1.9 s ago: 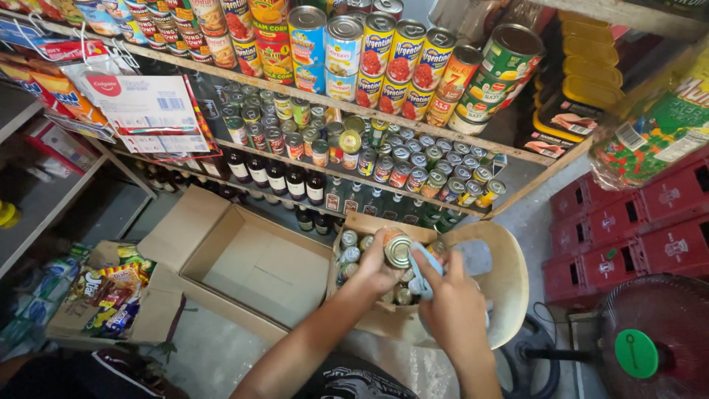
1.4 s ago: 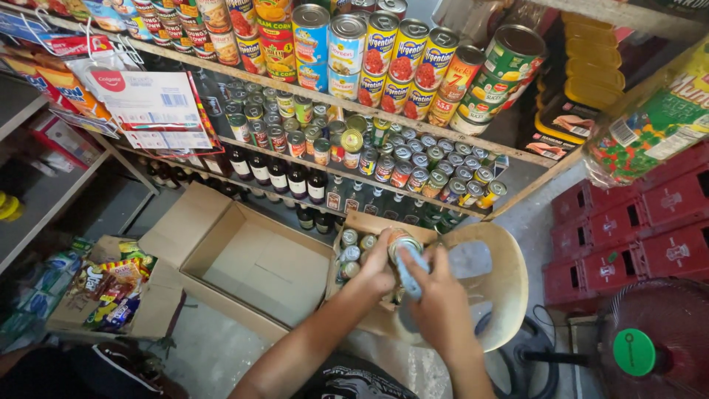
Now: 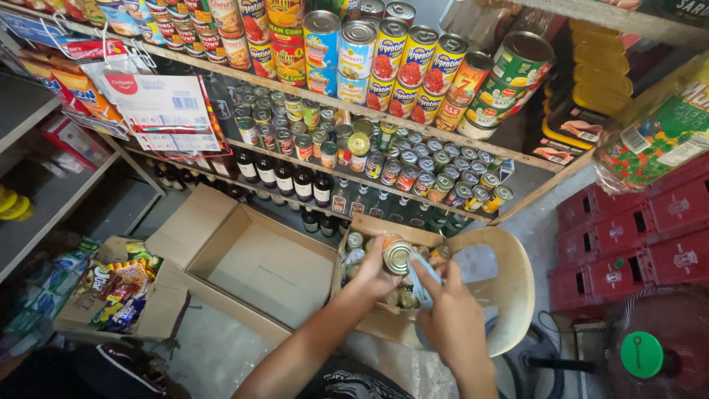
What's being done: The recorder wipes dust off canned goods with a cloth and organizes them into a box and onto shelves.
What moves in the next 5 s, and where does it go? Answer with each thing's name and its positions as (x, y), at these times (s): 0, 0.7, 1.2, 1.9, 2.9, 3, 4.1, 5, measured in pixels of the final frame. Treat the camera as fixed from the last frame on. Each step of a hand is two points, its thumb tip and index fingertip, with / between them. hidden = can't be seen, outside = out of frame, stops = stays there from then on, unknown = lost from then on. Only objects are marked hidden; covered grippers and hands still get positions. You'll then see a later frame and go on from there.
green Fresco tuna can: (397, 255) (397, 250) (413, 255) (409, 253) (402, 251) (405, 251) (416, 264) (408, 257)
light blue cloth: (422, 282) (432, 292) (434, 297) (411, 299) (432, 285) (432, 278) (428, 272) (415, 287)
left hand: (383, 233)/(405, 239) (391, 231)/(405, 236) (425, 271)/(430, 239) (415, 264)/(418, 237) (413, 268)/(417, 237) (417, 266)/(420, 237) (418, 274)/(426, 241) (413, 279)/(421, 246)
right hand: (429, 314)/(412, 256) (448, 323)/(417, 270) (439, 294)/(436, 248) (420, 313)/(397, 259) (445, 309)/(419, 252) (438, 301)/(420, 247) (435, 278)/(424, 251) (423, 295)/(410, 273)

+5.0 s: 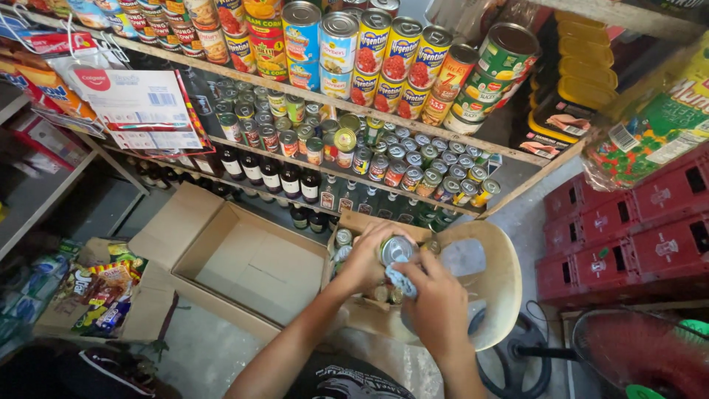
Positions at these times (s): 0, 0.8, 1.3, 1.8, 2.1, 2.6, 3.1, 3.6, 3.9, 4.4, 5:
green Fresco tuna can: (395, 253) (384, 237) (383, 230) (389, 235) (394, 253) (394, 255) (390, 254) (389, 251) stops
light blue cloth: (402, 283) (417, 283) (384, 290) (389, 287) (421, 246) (422, 248) (412, 274) (405, 277) (394, 283) (411, 263) (404, 273)
left hand: (400, 274)/(408, 241) (398, 247)/(384, 207) (372, 209)/(389, 215) (368, 211)/(389, 205) (386, 220)/(404, 219) (390, 223)/(407, 220) (379, 218)/(403, 220) (376, 224)/(389, 215) (381, 223)/(384, 216) (382, 225)/(402, 230) (382, 222)/(400, 225)
right hand: (411, 291)/(397, 269) (421, 257)/(426, 242) (385, 303)/(376, 258) (398, 309)/(373, 267) (421, 269)/(406, 226) (425, 275)/(407, 230) (423, 287)/(401, 244) (411, 290)/(393, 249) (399, 301)/(382, 255) (415, 278)/(399, 237) (410, 300)/(391, 249)

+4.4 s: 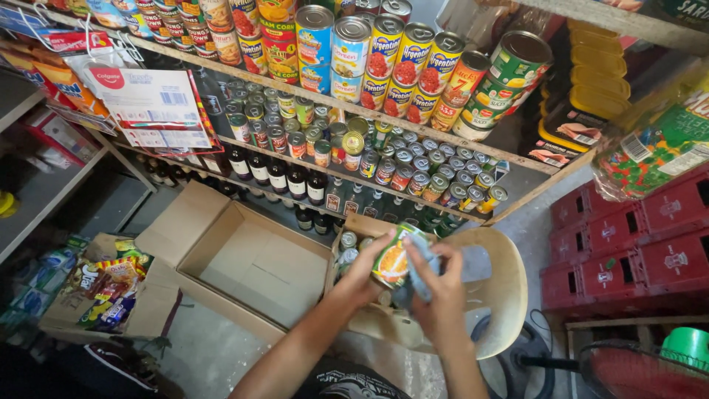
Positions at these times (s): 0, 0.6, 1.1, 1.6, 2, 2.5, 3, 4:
light blue cloth: (419, 270) (411, 280) (410, 270) (410, 267) (431, 250) (427, 260) (414, 282) (394, 288)
left hand: (390, 230)/(410, 236) (390, 227)/(408, 230) (389, 226)/(403, 226) (382, 220)/(400, 217) (392, 229)/(411, 235) (394, 229)/(414, 227) (373, 223)/(393, 233) (374, 220)/(392, 231)
right hand: (422, 285)/(407, 244) (416, 307)/(399, 256) (415, 289)/(399, 245) (406, 282)/(400, 240) (429, 275)/(418, 228) (425, 283)/(418, 236) (420, 292)/(417, 252) (403, 314)/(382, 266)

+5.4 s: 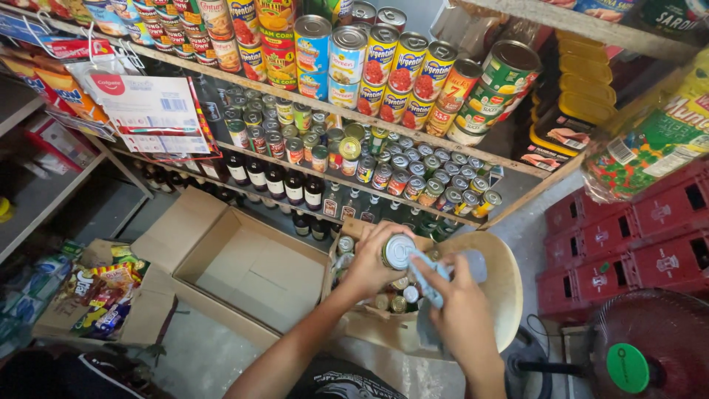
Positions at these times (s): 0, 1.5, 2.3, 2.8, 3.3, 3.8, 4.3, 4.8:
light blue cloth: (429, 290) (418, 281) (404, 286) (406, 293) (404, 293) (403, 293) (419, 316) (431, 294)
left hand: (409, 267)/(410, 238) (401, 272)/(404, 238) (406, 265)/(409, 238) (408, 267)/(413, 246) (408, 264)/(412, 242) (403, 269)/(408, 237) (411, 269)/(401, 228) (399, 215)/(412, 218)
right hand: (441, 305)/(412, 253) (425, 297)/(407, 248) (408, 296)/(390, 254) (414, 307)/(395, 259) (409, 306)/(394, 260) (410, 298)/(394, 255) (432, 303)/(423, 261) (444, 267)/(453, 245)

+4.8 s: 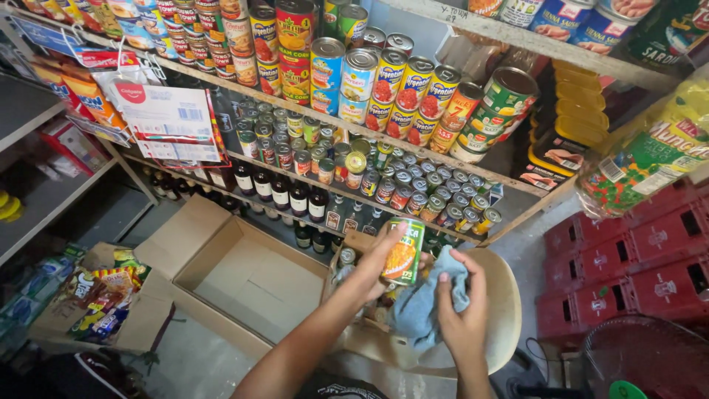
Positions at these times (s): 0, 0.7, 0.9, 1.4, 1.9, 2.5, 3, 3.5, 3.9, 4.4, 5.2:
green Fresco tuna can: (402, 250) (399, 251) (397, 261) (393, 254) (398, 255) (417, 243) (425, 235) (431, 209) (485, 37) outside outside
light blue cloth: (429, 301) (393, 317) (419, 285) (414, 293) (416, 284) (433, 317) (427, 309) (437, 275) (497, 141) (547, 65) (520, 66)
left hand: (400, 225)/(413, 229) (385, 223)/(406, 219) (390, 229)/(410, 229) (379, 227)/(403, 238) (384, 231)/(409, 242) (431, 260)/(419, 208) (423, 251)/(420, 201) (425, 237)/(424, 178) (485, 73)/outside outside outside
right hand: (442, 277)/(451, 255) (393, 299)/(384, 277) (418, 262)/(420, 241) (409, 280)/(415, 262) (412, 287)/(409, 260) (424, 278)/(435, 250) (421, 264)/(421, 250) (427, 240)/(444, 214) (492, 87)/(526, 31) outside outside

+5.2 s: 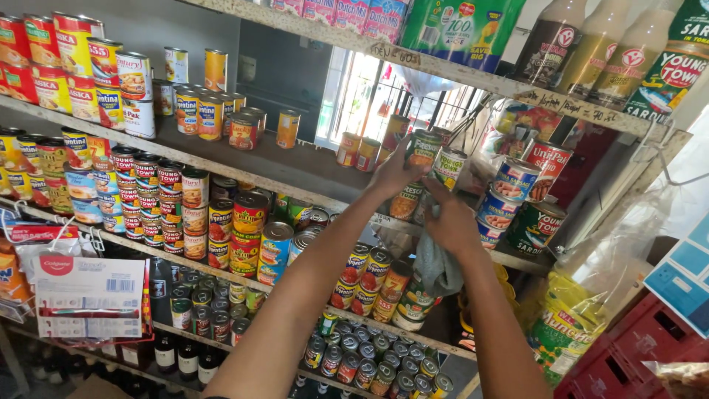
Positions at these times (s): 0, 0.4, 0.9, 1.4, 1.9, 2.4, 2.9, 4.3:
light blue cloth: (436, 260) (435, 265) (425, 288) (388, 361) (373, 395) outside outside outside
left hand: (431, 170)/(405, 134) (430, 171)/(408, 134) (426, 263)/(426, 239) (384, 324)/(378, 309) outside/(359, 355) outside outside outside
right hand: (428, 208)/(426, 177) (425, 219)/(425, 183) (438, 242)/(444, 230) (438, 338)/(420, 320) outside outside outside outside

